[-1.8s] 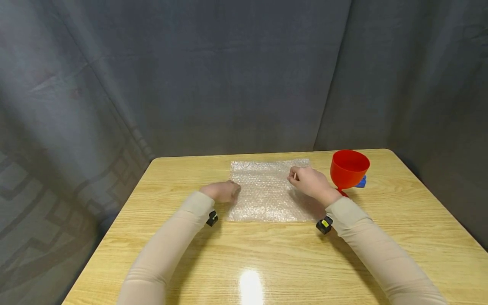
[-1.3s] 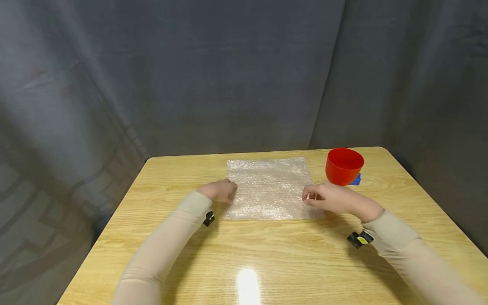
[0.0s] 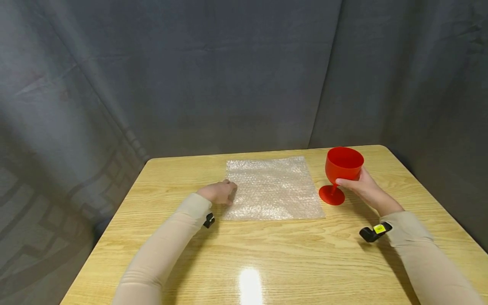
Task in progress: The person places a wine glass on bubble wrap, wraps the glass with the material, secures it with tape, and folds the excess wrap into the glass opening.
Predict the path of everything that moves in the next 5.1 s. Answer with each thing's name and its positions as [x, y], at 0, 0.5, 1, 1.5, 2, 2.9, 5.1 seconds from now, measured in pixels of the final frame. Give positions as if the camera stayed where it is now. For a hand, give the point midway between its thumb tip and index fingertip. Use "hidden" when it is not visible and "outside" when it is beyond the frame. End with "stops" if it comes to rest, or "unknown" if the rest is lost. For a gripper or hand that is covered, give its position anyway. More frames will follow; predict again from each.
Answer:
red plastic wine glass: [342, 172] [343, 172] [352, 159] [341, 149] [333, 147] [325, 149] hidden
left hand: [237, 196] [237, 196] [238, 196] [235, 198] [236, 195] [245, 202] [226, 194]
right hand: [345, 170] [346, 168] [355, 155] [344, 146] [336, 143] [327, 146] unknown

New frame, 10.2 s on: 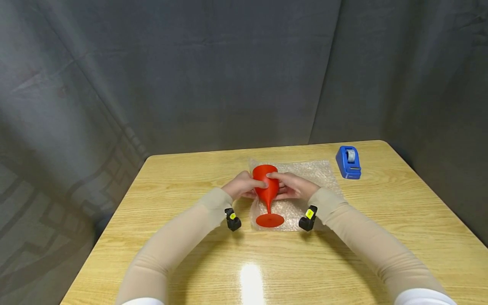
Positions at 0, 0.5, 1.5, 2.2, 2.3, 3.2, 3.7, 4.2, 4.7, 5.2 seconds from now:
clear bubble wrap sheet: [292, 198] [291, 197] [290, 197] [290, 197] [290, 197] [282, 198] stops
left hand: [268, 189] [271, 186] [260, 182] [262, 184] [263, 184] [256, 183] [264, 185] [266, 185] stops
right hand: [271, 180] [277, 174] [276, 177] [278, 177] [278, 177] [270, 181] [278, 183] [282, 180] [274, 180] [275, 183]

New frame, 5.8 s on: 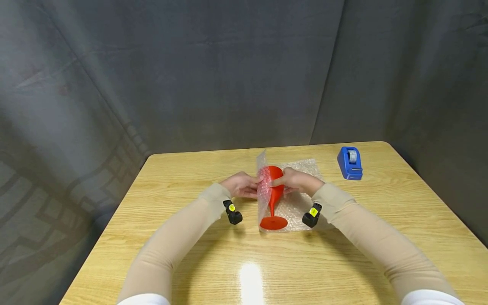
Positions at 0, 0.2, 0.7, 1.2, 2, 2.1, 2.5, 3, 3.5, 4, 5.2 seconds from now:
red plastic wine glass: [272, 190] [270, 190] [265, 190] [266, 190] [267, 190] [267, 190] [267, 190] [267, 191] [266, 191] stops
clear bubble wrap sheet: [283, 197] [281, 197] [273, 195] [272, 194] [272, 195] [272, 195] [271, 194] [272, 194] [270, 194] stops

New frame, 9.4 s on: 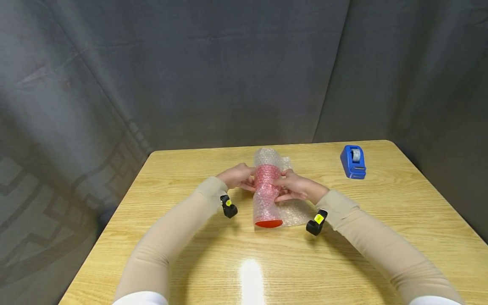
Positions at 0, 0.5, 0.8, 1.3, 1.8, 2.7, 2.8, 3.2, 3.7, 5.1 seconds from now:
right hand: [279, 179] [279, 179] [278, 180] [275, 183] [279, 186] [275, 189] stops

